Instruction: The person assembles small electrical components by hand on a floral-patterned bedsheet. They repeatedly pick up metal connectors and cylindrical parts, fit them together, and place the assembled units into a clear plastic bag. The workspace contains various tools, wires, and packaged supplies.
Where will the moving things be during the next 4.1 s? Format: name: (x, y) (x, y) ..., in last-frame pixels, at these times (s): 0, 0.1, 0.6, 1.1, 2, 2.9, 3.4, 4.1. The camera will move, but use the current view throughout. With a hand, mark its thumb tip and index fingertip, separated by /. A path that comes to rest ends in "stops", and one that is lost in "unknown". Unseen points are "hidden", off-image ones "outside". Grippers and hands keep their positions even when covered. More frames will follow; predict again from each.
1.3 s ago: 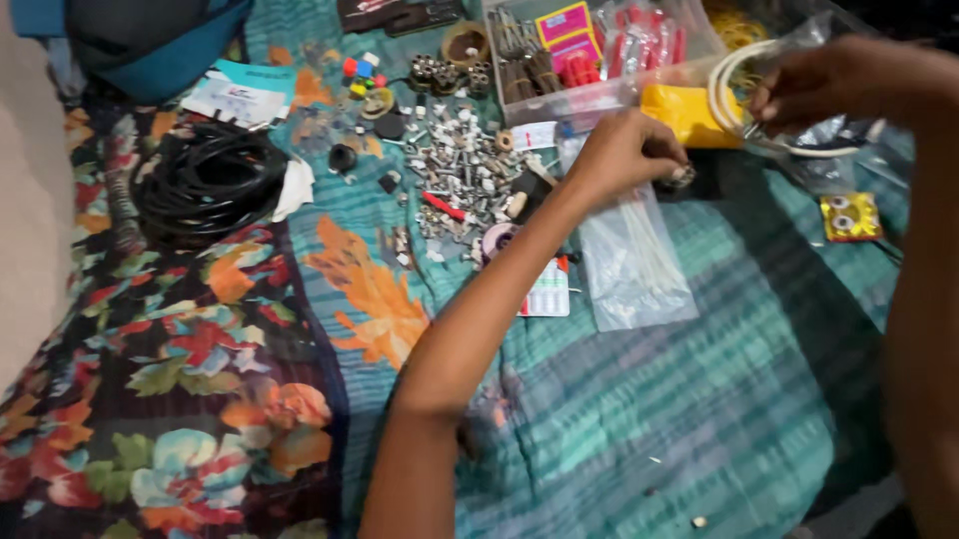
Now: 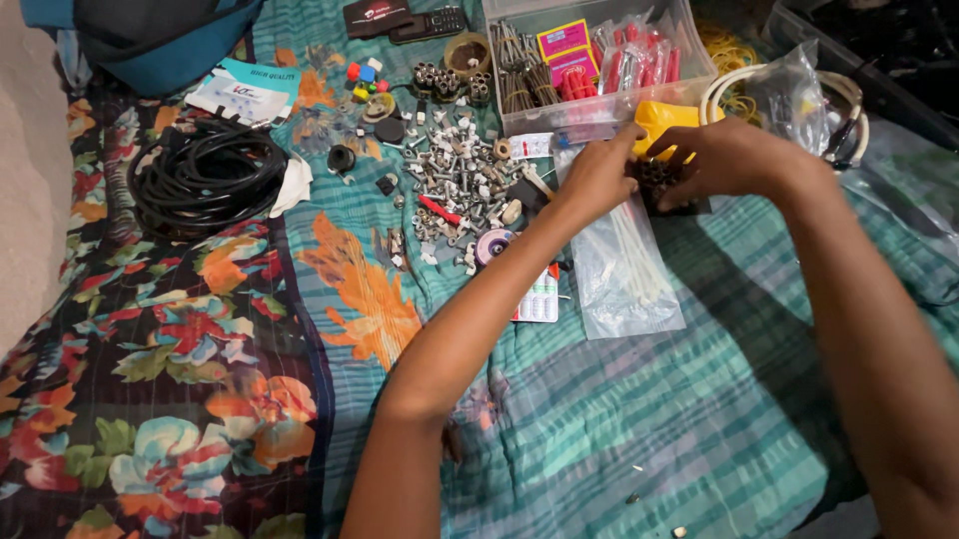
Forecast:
bunch of metal connectors: (656, 175) (657, 174) (652, 175) (632, 117) (418, 65) (461, 84) (451, 84) (433, 91)
cluster of cylindrical metal connectors: (437, 81) (437, 81) (437, 81) (437, 81) hidden (416, 82) (405, 87) (398, 86)
left hand: (631, 182)/(640, 134) (628, 180)/(638, 131) (617, 165)/(624, 142) (621, 134)/(618, 113) (408, 64)/(405, 50) (391, 72)/(385, 65) stops
right hand: (667, 206)/(659, 154) (655, 210)/(642, 161) (647, 205)/(643, 170) (628, 142)/(621, 119) (406, 108)/(386, 42) (475, 97)/(468, 63) (444, 62)/(458, 55) (435, 100)/(419, 73)

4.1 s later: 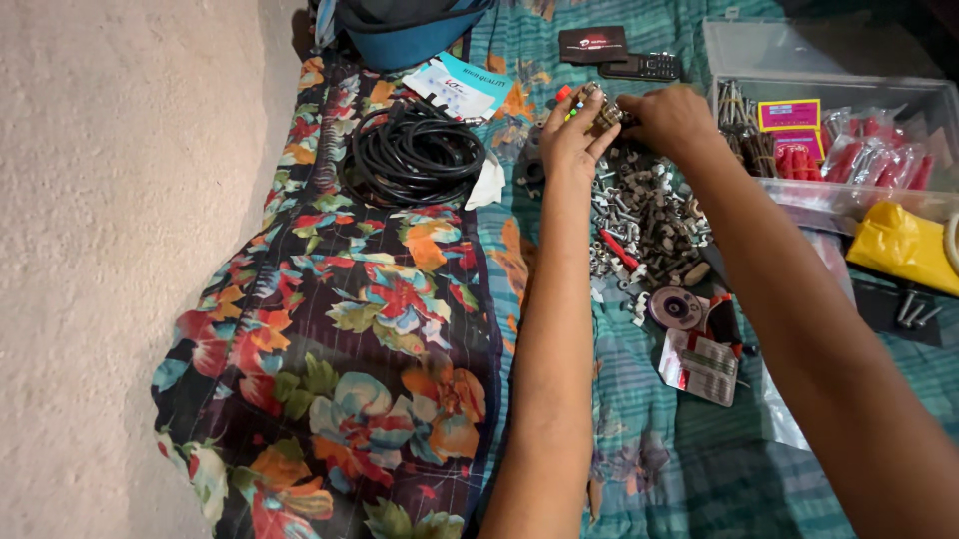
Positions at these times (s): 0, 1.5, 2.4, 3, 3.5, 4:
bunch of metal connectors: (629, 123) (789, 204) (776, 197) (776, 190) (738, 275) (722, 290)
left hand: (596, 95)/(587, 88) (812, 179)/(810, 160) (742, 198)/(746, 169) (717, 192)/(719, 161) (638, 286)/(638, 248) (625, 316)/(640, 268)
right hand: (628, 132)/(621, 103) (842, 187)/(789, 174) (837, 188)/(790, 164) (833, 183)/(799, 149) (808, 270)/(758, 237) (791, 292)/(747, 246)

